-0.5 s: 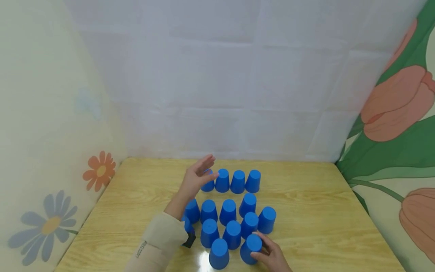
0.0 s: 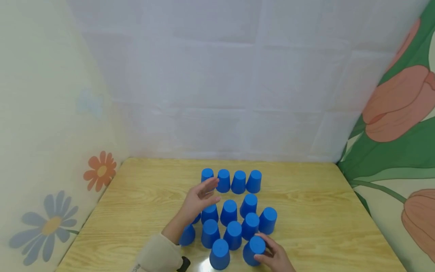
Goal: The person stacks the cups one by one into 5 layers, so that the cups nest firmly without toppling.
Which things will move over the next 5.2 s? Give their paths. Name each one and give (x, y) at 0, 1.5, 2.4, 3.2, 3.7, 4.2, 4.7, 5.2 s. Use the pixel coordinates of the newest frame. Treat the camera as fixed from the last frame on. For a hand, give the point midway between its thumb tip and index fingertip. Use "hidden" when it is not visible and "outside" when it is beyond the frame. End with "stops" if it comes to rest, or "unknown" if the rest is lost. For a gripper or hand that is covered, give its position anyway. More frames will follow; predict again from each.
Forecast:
blue plastic cup: (254, 250) (275, 218) (276, 193) (276, 186) (275, 185) (273, 185) stops
left hand: (205, 186) (211, 231) (212, 244) stops
right hand: (239, 239) (260, 207) (263, 183) (261, 177) (260, 176) stops

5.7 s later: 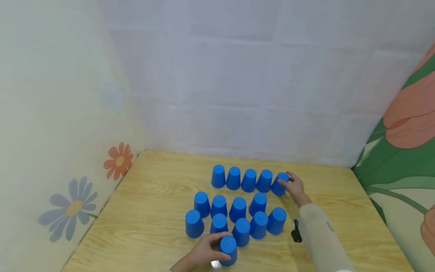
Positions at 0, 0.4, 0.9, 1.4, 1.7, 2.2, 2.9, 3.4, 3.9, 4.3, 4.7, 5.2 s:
blue plastic cup: (228, 250) (228, 250) (227, 251) (228, 250) (230, 248) (234, 234) (237, 200) (236, 183) (236, 175) (238, 170) (240, 166) (240, 164)
left hand: (218, 240) (218, 239) (217, 240) (218, 237) (220, 235) (224, 223) (226, 188) (227, 172) (227, 164) (228, 160) (229, 156) (229, 154)
right hand: (268, 175) (270, 172) (272, 172) (270, 184) (269, 192) (265, 202) (262, 208) stops

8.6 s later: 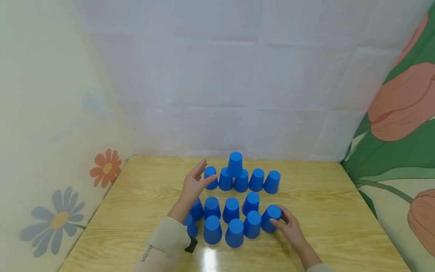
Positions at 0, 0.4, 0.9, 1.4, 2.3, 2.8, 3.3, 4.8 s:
blue plastic cup: (271, 218) (276, 214) (279, 200) (275, 186) (265, 174) (259, 169) (256, 166) (252, 165)
left hand: (197, 165) (184, 178) (176, 196) (174, 210) (174, 217) stops
right hand: (257, 208) (262, 204) (265, 192) (261, 178) (250, 166) (244, 160) (242, 158) (242, 157)

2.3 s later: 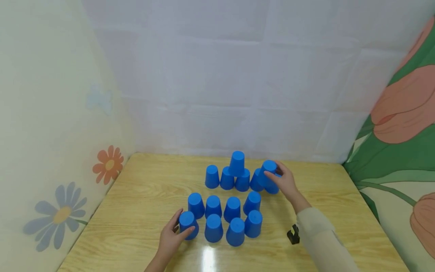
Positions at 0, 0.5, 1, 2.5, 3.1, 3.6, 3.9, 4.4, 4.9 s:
blue plastic cup: (267, 174) (261, 168) (258, 166) (254, 165) stops
blue plastic cup: (188, 225) (189, 225) (189, 225) (189, 226) (188, 228) (181, 220) (177, 212) (173, 192) (187, 169)
left hand: (176, 215) (177, 215) (176, 216) (176, 216) (176, 218) (169, 210) (165, 202) (160, 183) (174, 162)
right hand: (252, 165) (246, 160) (244, 158) (244, 156) (254, 168) (254, 189) (253, 200) (250, 208) (243, 215)

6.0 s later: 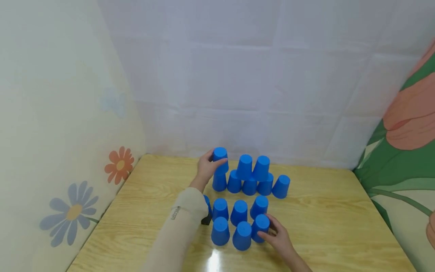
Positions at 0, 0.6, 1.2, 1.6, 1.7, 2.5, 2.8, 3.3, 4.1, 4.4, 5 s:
blue plastic cup: (260, 228) (260, 228) (260, 229) (260, 229) (260, 229) (260, 228) (261, 227) (265, 221) (279, 198) (283, 188) (280, 174)
left hand: (208, 153) (214, 155) (215, 157) (213, 157) (212, 157) (202, 158) (197, 164) (193, 178) (190, 195) (189, 197) (189, 199)
right hand: (246, 218) (246, 218) (246, 218) (245, 218) (246, 218) (246, 217) (246, 216) (251, 211) (265, 189) (268, 179) (265, 165)

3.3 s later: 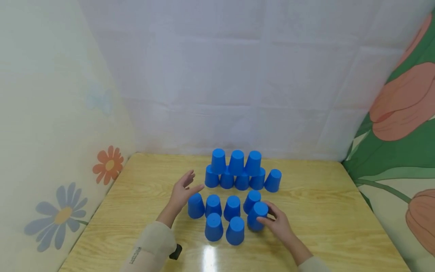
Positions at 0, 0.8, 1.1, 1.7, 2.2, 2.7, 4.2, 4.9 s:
blue plastic cup: (258, 216) (271, 192) (275, 182) (272, 169) (272, 165) stops
left hand: (185, 175) (183, 193) (182, 195) (182, 197) unknown
right hand: (244, 206) (258, 184) (261, 174) (257, 161) (257, 157) (256, 156) (262, 157) (261, 171)

